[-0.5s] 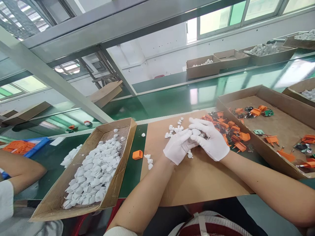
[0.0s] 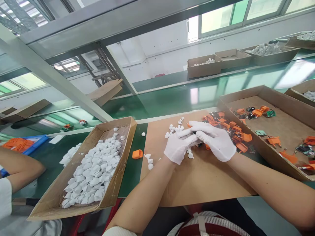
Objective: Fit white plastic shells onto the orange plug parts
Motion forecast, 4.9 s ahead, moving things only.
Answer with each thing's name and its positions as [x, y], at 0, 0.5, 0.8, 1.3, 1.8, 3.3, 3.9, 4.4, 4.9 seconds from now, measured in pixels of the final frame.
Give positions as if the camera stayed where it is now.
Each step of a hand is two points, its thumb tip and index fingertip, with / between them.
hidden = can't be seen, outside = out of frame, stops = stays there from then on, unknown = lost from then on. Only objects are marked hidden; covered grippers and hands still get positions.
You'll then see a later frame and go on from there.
orange plug part with circuit board: [192, 130] [188, 125] [193, 132] [196, 128] [199, 125] [204, 127] [202, 133] [186, 130] [183, 128]
white plastic shell: [198, 136] [197, 134] [198, 134] [194, 133] [193, 135] [198, 128] [193, 131] [186, 131] [183, 131]
left hand: [202, 136]/[202, 130] [197, 138]/[196, 129] [197, 134]/[201, 135] [193, 128]/[199, 123] [193, 128]/[199, 123] [189, 128]/[191, 124] [191, 125]/[194, 127] [187, 124]/[193, 125] [187, 126]/[192, 126]
right hand: [197, 132]/[190, 129] [192, 143]/[188, 119] [194, 137]/[188, 122] [185, 143]/[196, 118] [186, 142]/[191, 120] unknown

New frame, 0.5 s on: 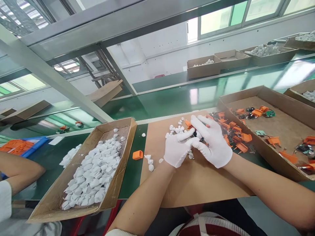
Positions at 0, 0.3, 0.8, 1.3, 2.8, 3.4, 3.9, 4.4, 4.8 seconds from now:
orange plug part with circuit board: [188, 125] [194, 132] [196, 129] [199, 125] [205, 127] [202, 133] [186, 130] [184, 128] [188, 129]
white plastic shell: [198, 134] [198, 134] [194, 133] [194, 135] [198, 129] [194, 131] [186, 131] [184, 131] [191, 130]
left hand: [197, 138]/[196, 129] [197, 135]/[201, 136] [193, 129]/[199, 123] [193, 128]/[199, 123] [189, 129]/[191, 125] [192, 126]/[194, 127] [187, 125]/[194, 125] [187, 126]/[192, 126] [192, 129]/[196, 132]
right hand: [193, 143]/[189, 119] [195, 137]/[188, 122] [185, 143]/[196, 118] [186, 143]/[191, 120] unknown

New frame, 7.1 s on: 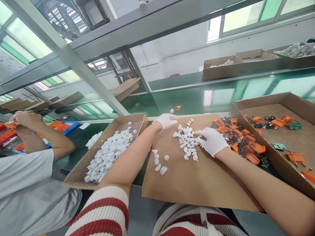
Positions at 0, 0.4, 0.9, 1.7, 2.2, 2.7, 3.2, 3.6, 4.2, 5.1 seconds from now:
orange plug part with circuit board: hidden hidden hidden [204, 144] [196, 134] [193, 128] [196, 130] [197, 135] [196, 135] [195, 138]
left hand: [175, 123]/[173, 121] [170, 154]/[170, 149] [188, 144]/[190, 147] [197, 138]/[199, 129] [197, 133]/[201, 130] [191, 129]/[191, 130] [190, 128]/[194, 130] [197, 134]/[201, 134] [196, 134]/[199, 135] [196, 134]/[201, 139]
right hand: [198, 138]/[195, 137] [201, 135]/[195, 131] [192, 139]/[188, 135] [204, 144]/[206, 145] [203, 132]/[198, 125] [205, 125]/[201, 124] [202, 126]/[201, 122] [200, 135]/[195, 127] [199, 134]/[195, 127] [197, 137]/[194, 130]

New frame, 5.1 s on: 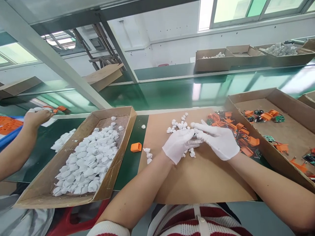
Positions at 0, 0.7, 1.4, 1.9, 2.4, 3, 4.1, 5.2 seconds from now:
orange plug part with circuit board: [194, 134] [192, 136] [194, 139] [194, 138] [193, 136] [201, 128] [196, 138] [192, 129]
white plastic shell: hidden [191, 139] [197, 137] [195, 142] [192, 138] [194, 137] [201, 139] [199, 134]
left hand: [196, 130]/[200, 135] [193, 127]/[196, 132] [196, 130]/[198, 138] [197, 130]/[199, 135] [194, 129]/[198, 133] [195, 130]/[201, 135] [201, 138]/[204, 141] [199, 136]/[198, 130]
right hand: [196, 133]/[192, 126] [189, 141]/[189, 122] [190, 140]/[188, 122] [197, 133]/[192, 126] [190, 139]/[189, 123] [190, 139]/[191, 122] [196, 138]/[190, 131] [201, 132]/[193, 125]

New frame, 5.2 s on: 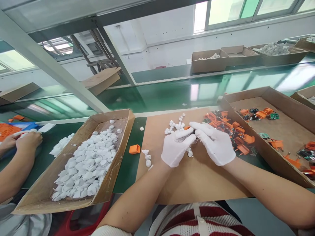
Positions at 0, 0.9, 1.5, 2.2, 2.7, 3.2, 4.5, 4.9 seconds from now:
orange plug part with circuit board: [188, 129] [190, 135] [188, 134] [198, 128] [197, 123] [195, 121] [182, 102] [182, 102]
white plastic shell: [195, 134] [193, 133] [190, 134] [192, 129] [192, 134] [190, 133] hidden [165, 107]
left hand: [195, 135]/[195, 130] [191, 132]/[194, 133] [188, 130]/[191, 130] [190, 130]/[197, 130] [195, 131]/[199, 125] [193, 130]/[194, 126] unknown
right hand: [197, 131]/[189, 125] [193, 136]/[184, 124] [193, 137]/[182, 123] [189, 140]/[192, 117] [191, 138]/[189, 120] [188, 138]/[189, 119] [195, 145]/[195, 146] [204, 123]/[200, 122]

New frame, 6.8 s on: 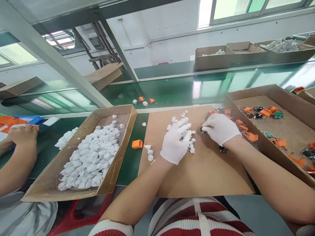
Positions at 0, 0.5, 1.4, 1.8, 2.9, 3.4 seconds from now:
orange plug part with circuit board: [203, 129] [191, 125] [195, 130] [195, 134] [196, 132] [195, 125]
left hand: [191, 131]/[195, 124] [188, 124]/[193, 123] [193, 129]/[196, 127] [194, 130]/[196, 128] [195, 130]/[197, 131] [191, 128]/[195, 123]
right hand: [205, 127]/[204, 131] [207, 116]/[203, 108] [197, 125]/[191, 119] [196, 130]/[189, 123] [194, 127]/[188, 123] [193, 140]/[199, 112]

